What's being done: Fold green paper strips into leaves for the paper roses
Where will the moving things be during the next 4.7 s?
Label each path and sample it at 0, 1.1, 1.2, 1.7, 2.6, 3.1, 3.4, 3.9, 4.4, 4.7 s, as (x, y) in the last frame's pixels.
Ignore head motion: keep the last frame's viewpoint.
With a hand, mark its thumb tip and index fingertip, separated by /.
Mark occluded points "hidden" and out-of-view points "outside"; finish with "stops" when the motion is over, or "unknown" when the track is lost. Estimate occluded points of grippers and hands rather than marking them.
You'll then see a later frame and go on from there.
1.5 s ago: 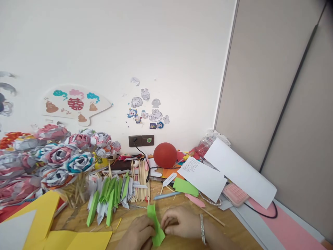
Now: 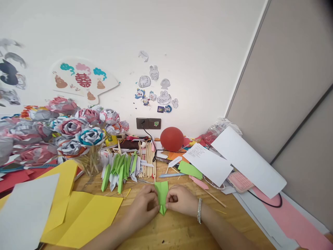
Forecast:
left hand: (157, 205)/(157, 210) (157, 205)/(156, 205) (157, 205)/(157, 204) (157, 205)/(157, 202) (150, 196)/(159, 196) (156, 197)/(159, 201) (158, 200)/(159, 205) (161, 219)/(159, 213) (160, 212)/(160, 215) (159, 209)/(159, 214)
right hand: (166, 207)/(167, 207) (161, 215)/(164, 202) (161, 214)/(164, 200) (170, 197)/(168, 196) (174, 201)/(166, 197) (165, 194)/(168, 200) (168, 199)/(166, 198) (172, 214)/(165, 198) (170, 213)/(167, 207) (168, 213)/(167, 210)

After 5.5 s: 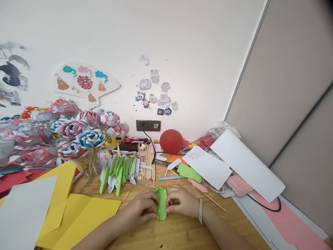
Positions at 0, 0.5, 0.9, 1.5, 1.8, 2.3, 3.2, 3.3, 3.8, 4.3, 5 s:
green paper strip folded into a leaf: (161, 203) (161, 201) (161, 199) (161, 198) (160, 198) (160, 200) (162, 200) (163, 199) (163, 196) stops
left hand: (157, 214)/(156, 218) (157, 205)/(158, 211) (158, 205)/(159, 208) (157, 206)/(159, 205) (159, 205)/(159, 204) (160, 205)/(160, 203) (152, 196)/(157, 193) (152, 197)/(158, 194) (153, 201)/(157, 203) (154, 200)/(158, 201) (156, 196)/(157, 203)
right hand: (163, 215)/(166, 210) (162, 208)/(167, 207) (163, 205)/(166, 206) (162, 211)/(165, 205) (161, 214)/(164, 204) (166, 203)/(170, 198) (168, 209)/(167, 195) (169, 206)/(167, 193) (168, 207)/(169, 200) (170, 201)/(170, 198) (171, 197)/(171, 199)

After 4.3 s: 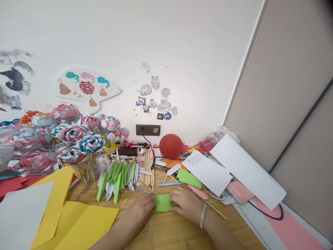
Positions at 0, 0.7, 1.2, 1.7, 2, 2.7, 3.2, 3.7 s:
green paper strip folded into a leaf: (163, 203) (163, 201) (162, 200) (162, 199) (161, 200) (162, 200) (159, 207) (155, 222)
left hand: (153, 207)/(157, 209) (155, 203)/(156, 210) (153, 201)/(154, 204) (154, 205)/(161, 201) (148, 211)/(157, 205) (148, 212)/(157, 209) (147, 206)/(149, 209) (158, 210)/(160, 218)
right hand: (170, 209)/(170, 205) (171, 204)/(171, 206) (170, 200)/(172, 205) (169, 201)/(173, 205) (169, 201)/(173, 204) (172, 204)/(174, 199) (168, 214)/(172, 204) (166, 205)/(165, 206)

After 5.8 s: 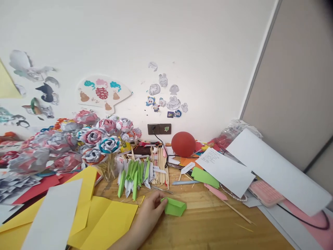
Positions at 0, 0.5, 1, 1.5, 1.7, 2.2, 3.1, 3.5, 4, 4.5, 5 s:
left hand: (167, 200)/(166, 203) (167, 200)/(166, 203) (166, 196)/(165, 199) (162, 206)/(167, 207) (163, 209)/(165, 213) (167, 207)/(168, 212) (167, 204)/(170, 210) (167, 206)/(169, 210) (166, 201)/(168, 201) (169, 210)/(177, 207) (164, 209)/(171, 210)

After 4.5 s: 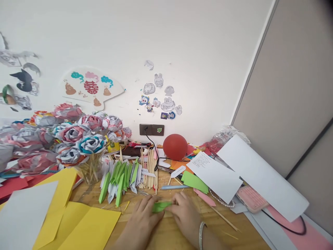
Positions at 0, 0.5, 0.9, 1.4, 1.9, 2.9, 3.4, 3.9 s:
green paper strip folded into a leaf: (162, 206) (163, 207) (163, 207) (163, 208) (164, 210) (164, 220) (167, 221) hidden
left hand: (155, 217)/(164, 213) (149, 217)/(157, 217) (146, 219)/(153, 222) (154, 212)/(156, 218) (152, 207)/(152, 209) unknown
right hand: (170, 208)/(167, 211) (177, 210)/(169, 213) (182, 214)/(169, 215) (170, 209)/(170, 212) (173, 207)/(174, 208) (166, 219)/(169, 222) (174, 218)/(171, 223) (194, 188)/(190, 185)

